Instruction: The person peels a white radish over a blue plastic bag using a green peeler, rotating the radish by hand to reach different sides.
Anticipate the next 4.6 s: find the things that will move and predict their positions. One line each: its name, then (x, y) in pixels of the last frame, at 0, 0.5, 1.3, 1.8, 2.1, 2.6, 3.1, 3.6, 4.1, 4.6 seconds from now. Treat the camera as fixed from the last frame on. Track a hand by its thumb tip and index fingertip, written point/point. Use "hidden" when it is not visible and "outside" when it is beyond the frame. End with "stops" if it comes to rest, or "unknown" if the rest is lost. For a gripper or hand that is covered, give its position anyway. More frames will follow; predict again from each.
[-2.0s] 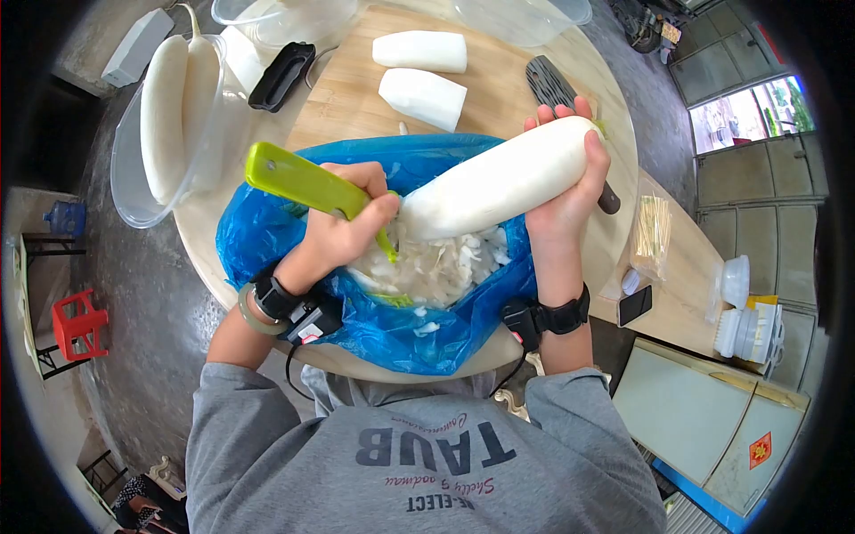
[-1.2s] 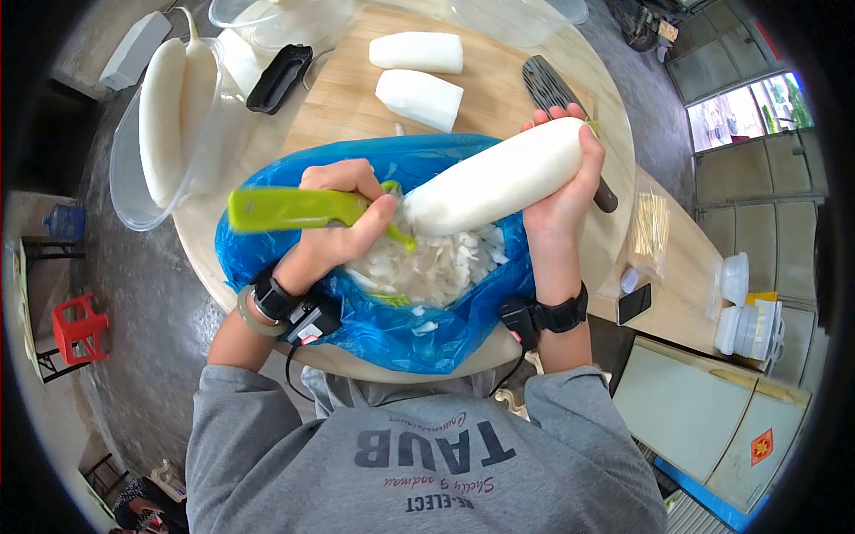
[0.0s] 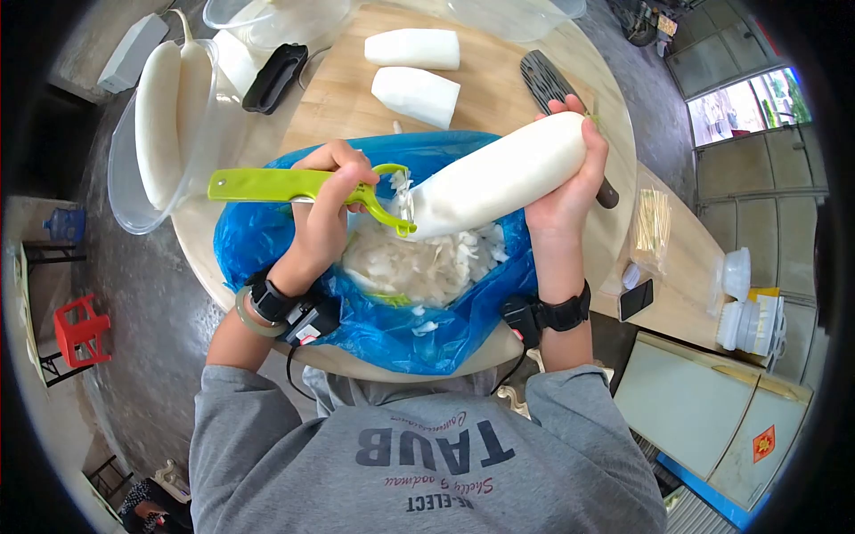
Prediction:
green peeler: (310, 187) (330, 215) (325, 241) (340, 224) (309, 215) (298, 210) (296, 189) (313, 232) (317, 242) (295, 198)
left hand: (349, 167)/(360, 184) (390, 208)/(380, 206) (395, 221)/(381, 216) (404, 216)/(398, 211) (380, 210)/(375, 205) (368, 206)/(350, 213) (343, 161)/(353, 183) (388, 215)/(370, 218) (386, 225)/(378, 221) (349, 166)/(347, 188)
right hand: (594, 122)/(568, 98) (592, 122)/(567, 101) (589, 119)/(565, 102) (592, 124)/(568, 102) (591, 122)/(567, 101) (594, 126)/(568, 103) (570, 112)/(560, 108) (574, 120)/(575, 105) (575, 122)/(569, 104) (588, 121)/(568, 105)

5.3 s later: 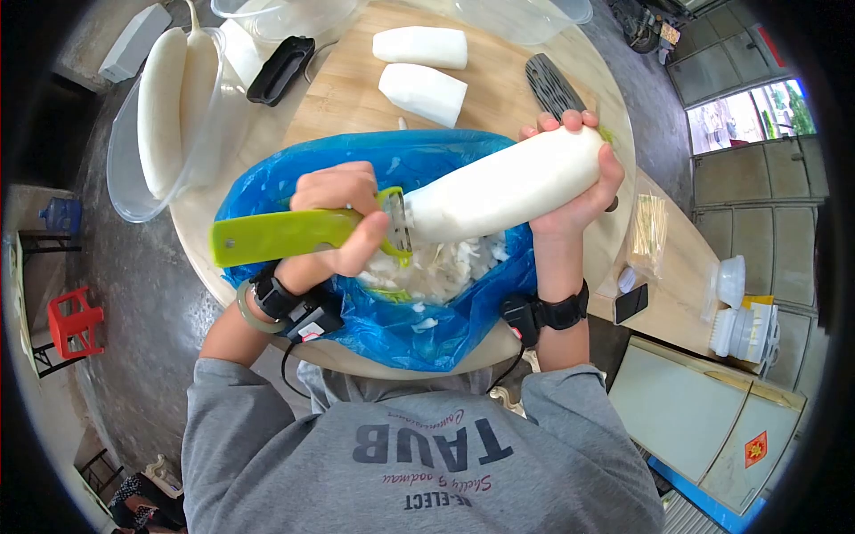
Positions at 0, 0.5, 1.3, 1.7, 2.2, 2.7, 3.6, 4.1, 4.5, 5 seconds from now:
green peeler: (311, 232) (343, 234) (334, 214) (336, 204) (325, 190) (344, 198) (338, 191) (325, 164) (317, 166) (343, 198)
left hand: (387, 216)/(377, 219) (418, 224)/(403, 222) (407, 204)/(398, 206) (407, 193)/(394, 201) (398, 184)/(387, 197) (414, 188)/(405, 200) (402, 181)/(400, 197) (385, 165)/(385, 187) (379, 159)/(381, 172) (407, 191)/(407, 196)
right hand: (612, 153)/(588, 123) (616, 162)/(591, 125) (623, 177)/(595, 111) (622, 143)/(583, 107) (614, 136)/(584, 99) (586, 138)/(580, 106) (587, 144)/(573, 107) (599, 146)/(574, 106) (620, 146)/(580, 93) (624, 148)/(586, 108)

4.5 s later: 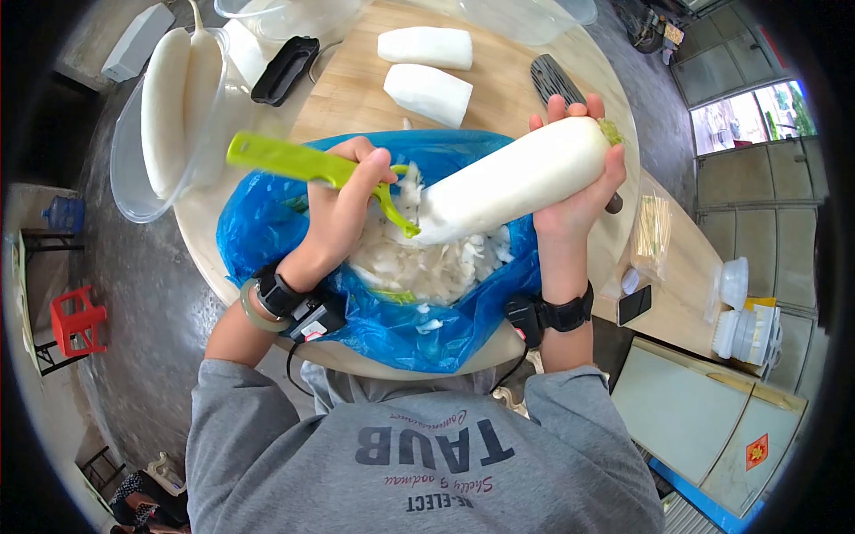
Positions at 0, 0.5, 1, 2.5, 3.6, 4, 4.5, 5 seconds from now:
green peeler: (322, 167) (348, 200) (334, 202) (333, 191) (336, 187) (341, 182) (336, 178) (324, 178)
left hand: (385, 160)/(387, 173) (413, 192)/(412, 197) (410, 194)/(402, 199) (395, 194)/(384, 195) (391, 187)/(386, 188) (400, 188)/(398, 190) (394, 171)/(394, 189) (387, 170)/(376, 186)
right hand: (626, 149)/(586, 95) (629, 150)/(592, 110) (625, 145)/(589, 113) (623, 144)/(588, 118) (625, 157)/(596, 128) stops

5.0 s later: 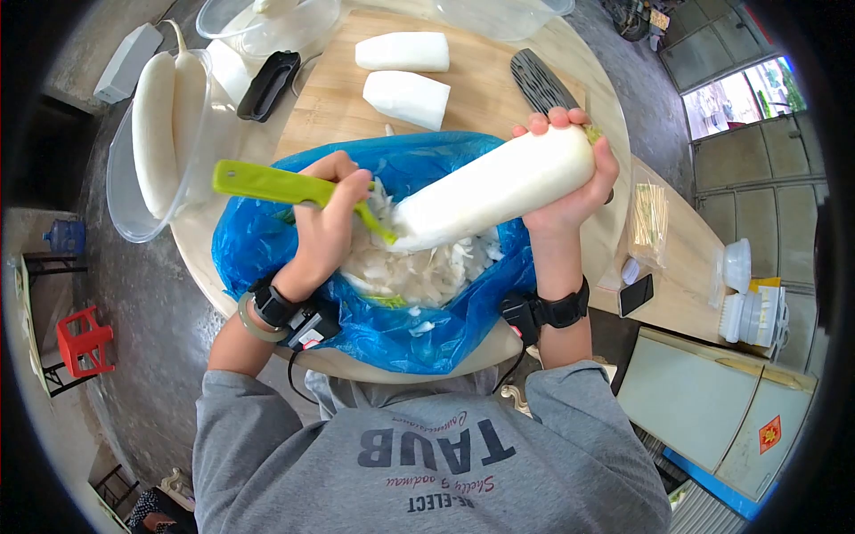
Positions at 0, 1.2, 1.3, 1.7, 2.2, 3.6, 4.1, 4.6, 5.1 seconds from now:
green peeler: (307, 190) (333, 198) (317, 187) (315, 174) (311, 183) (326, 186) (317, 170) (311, 181) (296, 176)
white radish with green stem end: (494, 188) (500, 190) (499, 191) (498, 191) (496, 191) (502, 201) (497, 204) (499, 210) (487, 187)
left hand: (367, 177)/(358, 193) (383, 182)/(387, 202) (370, 178)/(373, 198) (370, 170)/(372, 191) (367, 176)/(367, 197) (382, 185)/(385, 199) (363, 174)/(368, 195) (365, 174)/(369, 192) (330, 155)/(344, 179)

